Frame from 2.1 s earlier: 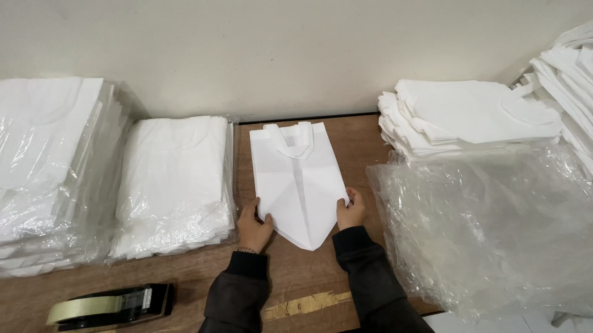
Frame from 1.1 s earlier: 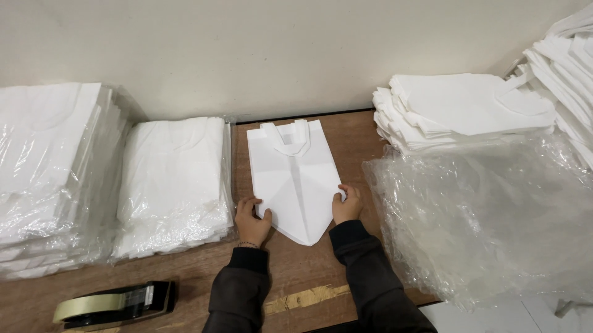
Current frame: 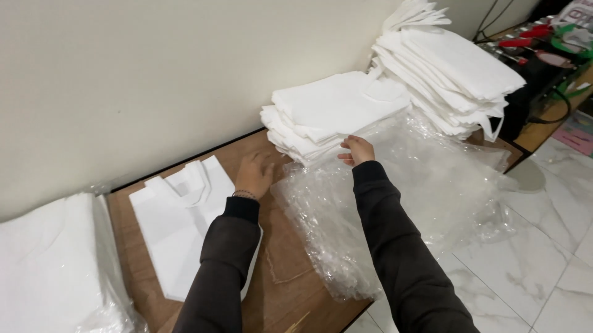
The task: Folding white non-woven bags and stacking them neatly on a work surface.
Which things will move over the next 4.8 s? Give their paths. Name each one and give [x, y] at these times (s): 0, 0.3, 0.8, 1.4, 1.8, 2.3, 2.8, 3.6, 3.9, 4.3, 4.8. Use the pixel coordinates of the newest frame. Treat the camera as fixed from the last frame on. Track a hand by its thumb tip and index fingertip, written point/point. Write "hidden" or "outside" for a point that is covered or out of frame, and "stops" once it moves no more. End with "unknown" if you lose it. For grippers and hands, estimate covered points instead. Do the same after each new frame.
white non-woven bag: [338, 102] [338, 102] [348, 106] [339, 124] [283, 135] [184, 184] [196, 221] [201, 226] [201, 226] [201, 227] [205, 230]
left hand: [273, 163]/[269, 153] [332, 141]/[336, 130] [331, 146]/[335, 143] [301, 148]/[281, 140] [227, 162]/[214, 150] [135, 261]/[110, 246] [167, 278]/[153, 270] [170, 280]/[164, 273] stops
right hand: [346, 140]/[351, 137] [359, 137]/[364, 134] [355, 136]/[356, 140] [359, 154]/[370, 136] [332, 166]/[334, 138] [246, 199]/[243, 173] [244, 220]/[246, 202] [252, 221]/[251, 211] stops

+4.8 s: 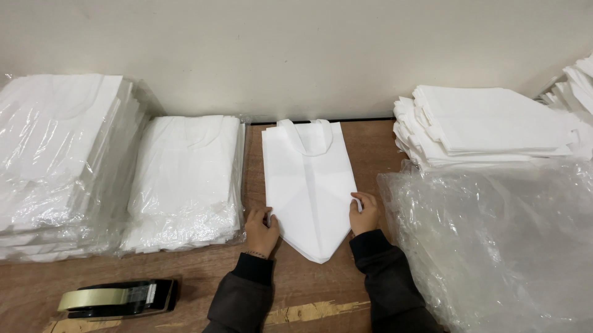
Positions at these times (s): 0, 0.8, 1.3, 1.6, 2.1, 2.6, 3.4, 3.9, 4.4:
white non-woven bag: [310, 188] [309, 188] [309, 189] [309, 190] [309, 190] [309, 173] stops
left hand: [271, 216]/[271, 209] [269, 214]/[270, 210] [269, 214]/[270, 210] [270, 214]/[270, 210] [271, 215]/[271, 210] [299, 158]/[295, 155] [457, 148]/[455, 137] [456, 148]/[447, 147] [466, 151]/[451, 156]
right hand: [354, 201]/[352, 195] [353, 202]/[351, 197] [353, 202]/[351, 196] [353, 202]/[351, 196] [355, 202]/[351, 196] [366, 163]/[368, 156] [482, 159]/[478, 164] [482, 155]/[471, 161] [475, 147]/[486, 160]

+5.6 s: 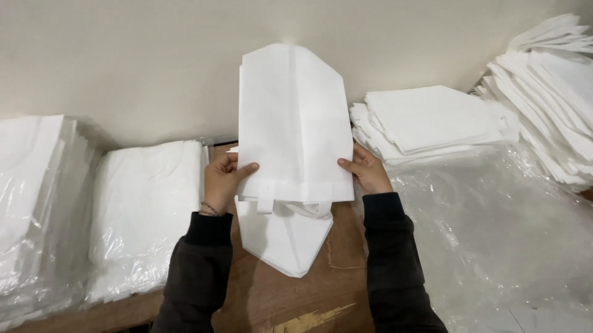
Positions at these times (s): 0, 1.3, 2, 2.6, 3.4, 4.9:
white non-woven bag: [296, 130] [279, 193] [277, 190] [277, 192] [274, 190] [260, 182]
left hand: [258, 166]/[246, 158] [255, 228]/[234, 217] [251, 224]/[234, 212] [245, 227]/[234, 217] [246, 229]/[236, 219] [410, 146]/[400, 149]
right hand: [337, 160]/[344, 140] [319, 210]/[324, 199] [320, 208]/[320, 199] [319, 211]/[320, 201] [316, 211]/[318, 201] [425, 147]/[424, 153]

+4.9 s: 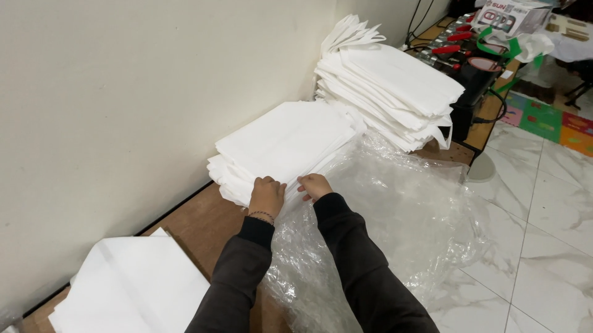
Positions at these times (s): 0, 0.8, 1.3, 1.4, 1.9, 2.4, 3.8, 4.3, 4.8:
white non-woven bag: [285, 142] [286, 152] [284, 187] [275, 197] [127, 226] [119, 298] [146, 331] [146, 332] outside
left hand: [285, 185]/[278, 190] [286, 204]/[282, 204] [232, 220]/[224, 213] [225, 233]/[214, 222] outside outside outside outside outside
right hand: [299, 179]/[302, 182] [292, 185]/[317, 180] [325, 223]/[322, 198] [319, 226]/[315, 200] [211, 283]/[208, 250] [207, 326]/[205, 303] [221, 319]/[218, 307] [222, 317]/[218, 306] [214, 317]/[212, 301]

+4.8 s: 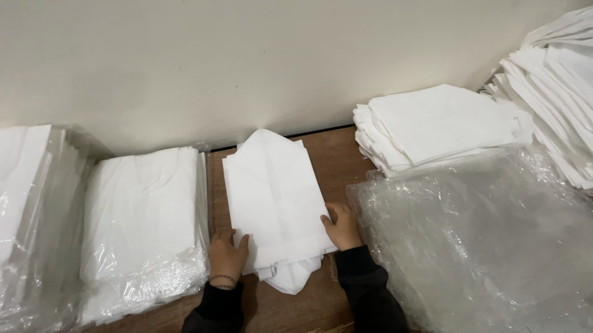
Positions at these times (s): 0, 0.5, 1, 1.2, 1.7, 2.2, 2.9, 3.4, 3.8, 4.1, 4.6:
white non-woven bag: [435, 122] [435, 122] [435, 122] [435, 122] [442, 129] [418, 132] [329, 128] [276, 188] [274, 195] stops
left hand: [247, 235]/[235, 229] [336, 114]/[328, 109] [421, 165]/[418, 151] [419, 169]/[417, 157] [428, 164]/[420, 162] [376, 134]/[350, 131] [284, 135]/[271, 122] [247, 237]/[237, 229] [251, 243]/[235, 232] [251, 248]/[231, 235] [252, 250]/[235, 238]
right hand: [324, 215]/[326, 205] [405, 129]/[407, 124] [454, 169]/[456, 168] [458, 164]/[449, 169] [444, 153]/[445, 165] [449, 152]/[459, 142] [383, 129]/[393, 105] [320, 204]/[325, 184] [318, 213]/[331, 194] [320, 216]/[325, 202] [320, 217]/[326, 205]

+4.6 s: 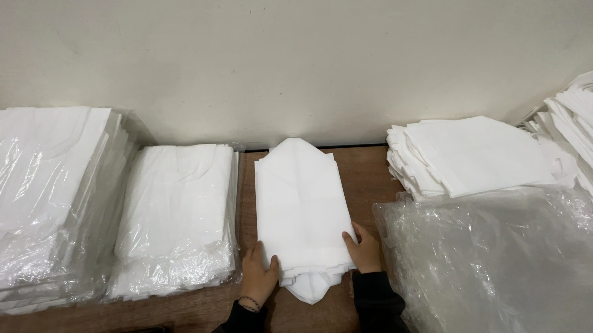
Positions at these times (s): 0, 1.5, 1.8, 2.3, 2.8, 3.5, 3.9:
left hand: [275, 256]/[259, 242] [274, 256]/[261, 240] [275, 257]/[263, 241] [338, 181]/[331, 167] [453, 190]/[452, 182] [450, 193]/[447, 192] [466, 187]/[464, 184]
right hand: [346, 233]/[352, 222] [343, 235]/[351, 224] [343, 235]/[352, 224] [392, 160]/[398, 157] [475, 186]/[477, 186] [474, 194]/[474, 190] [484, 179]/[491, 194]

